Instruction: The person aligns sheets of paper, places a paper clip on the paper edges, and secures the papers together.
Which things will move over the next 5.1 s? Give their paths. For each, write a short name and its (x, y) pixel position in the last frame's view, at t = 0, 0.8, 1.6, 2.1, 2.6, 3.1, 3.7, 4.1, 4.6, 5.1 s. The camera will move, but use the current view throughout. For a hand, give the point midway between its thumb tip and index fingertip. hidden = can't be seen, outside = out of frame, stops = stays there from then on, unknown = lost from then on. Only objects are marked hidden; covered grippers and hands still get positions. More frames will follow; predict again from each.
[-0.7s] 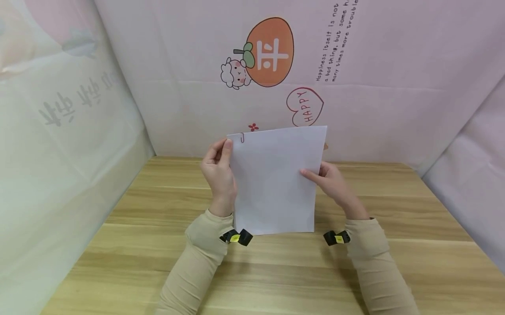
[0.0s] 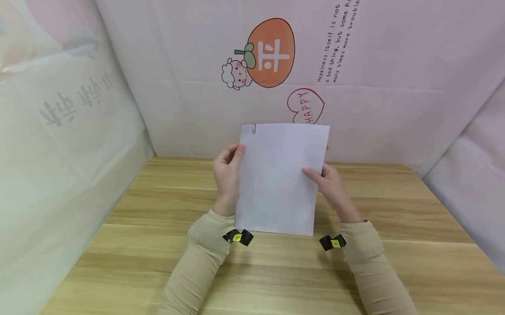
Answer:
stack of white paper sheets with a paper clip: (280, 179) (289, 178) (289, 181) (284, 187) (282, 190) (284, 190) (286, 193) (286, 196) stops
left hand: (249, 145) (263, 165) (261, 177) (258, 176) (256, 177) (259, 181) (261, 187) stops
right hand: (309, 165) (319, 164) (323, 165) (317, 178) (316, 189) stops

